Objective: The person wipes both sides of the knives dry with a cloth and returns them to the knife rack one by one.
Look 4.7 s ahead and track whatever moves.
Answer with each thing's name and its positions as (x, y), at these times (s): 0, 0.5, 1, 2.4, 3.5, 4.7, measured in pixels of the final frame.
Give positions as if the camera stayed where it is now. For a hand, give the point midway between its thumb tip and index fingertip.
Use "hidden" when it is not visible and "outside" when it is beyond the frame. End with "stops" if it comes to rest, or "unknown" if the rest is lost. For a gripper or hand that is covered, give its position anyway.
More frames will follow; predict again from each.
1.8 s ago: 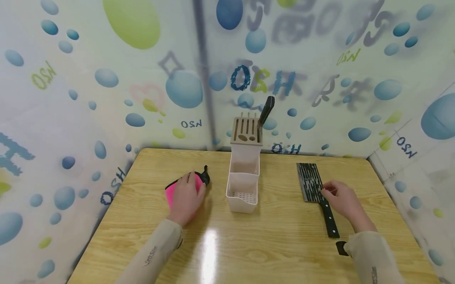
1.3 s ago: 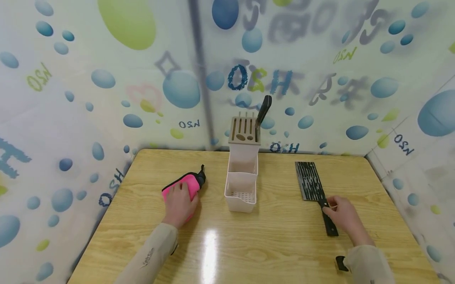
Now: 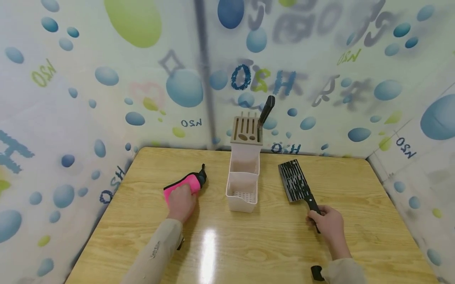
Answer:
pink cloth with black edging: (183, 189) (186, 182) (188, 173) (224, 155) (220, 149) (221, 150)
black cleaver with striped blade: (299, 188) (294, 182) (290, 177) (261, 169) (253, 168) (254, 169)
left hand: (189, 195) (185, 188) (187, 176) (224, 155) (225, 147) (229, 148)
right hand: (307, 210) (305, 205) (306, 204) (278, 194) (269, 196) (268, 195)

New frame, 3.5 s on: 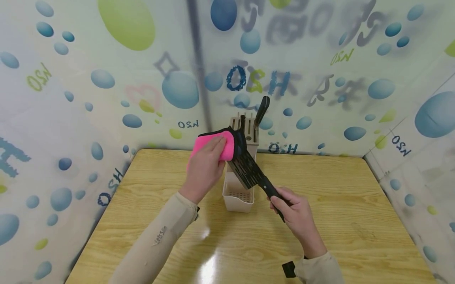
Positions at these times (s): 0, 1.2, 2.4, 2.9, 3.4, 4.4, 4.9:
pink cloth with black edging: (215, 150) (217, 151) (227, 165) (232, 169) (232, 171) (225, 168) (218, 160)
black cleaver with striped blade: (249, 168) (249, 169) (250, 164) (251, 162) (254, 158) stops
left hand: (221, 147) (225, 148) (237, 162) (244, 168) (245, 171) (238, 167) (231, 157)
right hand: (265, 195) (264, 194) (263, 192) (263, 187) (267, 184) stops

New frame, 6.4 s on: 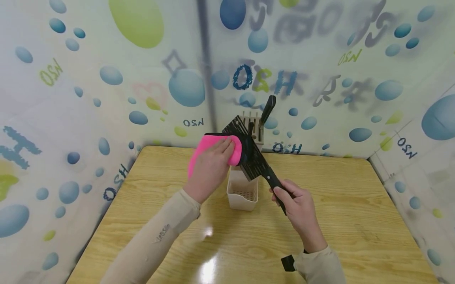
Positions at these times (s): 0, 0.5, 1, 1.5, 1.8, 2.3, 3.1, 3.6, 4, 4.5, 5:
pink cloth with black edging: (215, 155) (222, 162) (228, 167) (229, 168) (224, 163) (215, 156) (214, 151) (226, 158) (233, 162) (236, 168) (239, 175)
left hand: (228, 150) (235, 158) (241, 165) (242, 167) (236, 161) (228, 152) (224, 147) (237, 154) (249, 160) (252, 166) (256, 174)

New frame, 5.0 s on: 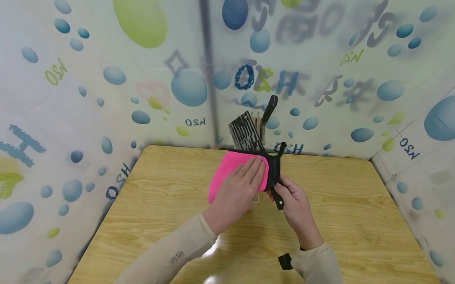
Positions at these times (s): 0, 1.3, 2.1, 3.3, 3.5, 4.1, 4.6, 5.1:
pink cloth with black edging: (240, 174) (233, 165) (236, 170) (217, 153) (212, 149) (203, 144) (211, 150) (220, 159)
black cleaver with striped blade: (257, 153) (256, 155) (256, 150) (246, 162) (244, 163) (242, 164) (244, 163) (247, 159)
left hand: (257, 173) (248, 161) (253, 165) (230, 145) (225, 140) (214, 134) (224, 140) (233, 152)
right hand: (269, 179) (265, 180) (265, 178) (259, 188) (257, 190) (258, 192) (259, 188) (260, 186)

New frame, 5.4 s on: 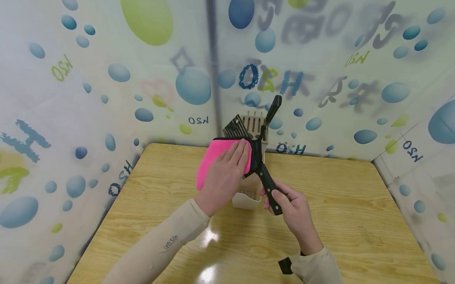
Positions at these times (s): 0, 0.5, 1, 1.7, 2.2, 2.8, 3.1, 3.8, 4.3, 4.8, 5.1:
pink cloth with black edging: (227, 161) (220, 159) (213, 152) (209, 148) (214, 154) (221, 162) (224, 166) (224, 164) (227, 161) (235, 171) (235, 171)
black cleaver with striped blade: (251, 158) (252, 158) (250, 159) (248, 160) (251, 158) (255, 154) (258, 152) stops
left hand: (240, 155) (233, 151) (225, 142) (223, 138) (228, 145) (236, 156) (240, 161) (238, 158) (241, 155) (252, 165) (251, 165)
right hand: (265, 185) (266, 185) (265, 186) (264, 187) (265, 187) (268, 184) (270, 184) (269, 183) (268, 178) stops

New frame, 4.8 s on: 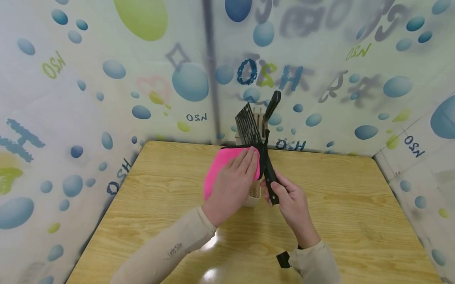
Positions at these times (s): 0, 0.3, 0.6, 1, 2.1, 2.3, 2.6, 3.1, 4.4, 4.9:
pink cloth with black edging: (233, 169) (233, 169) (228, 165) (218, 161) (207, 150) (207, 151) (202, 148) (211, 155) (230, 165) (224, 160)
black cleaver with striped blade: (257, 146) (256, 146) (251, 151) (252, 147) (246, 158) (246, 159) (244, 158) (245, 159) (241, 160) (242, 161)
left hand: (250, 162) (249, 162) (243, 157) (233, 152) (221, 145) (225, 146) (219, 141) (228, 149) (250, 159) (240, 150)
right hand: (267, 173) (266, 173) (264, 177) (267, 180) (263, 191) (263, 192) (262, 193) (262, 194) stops

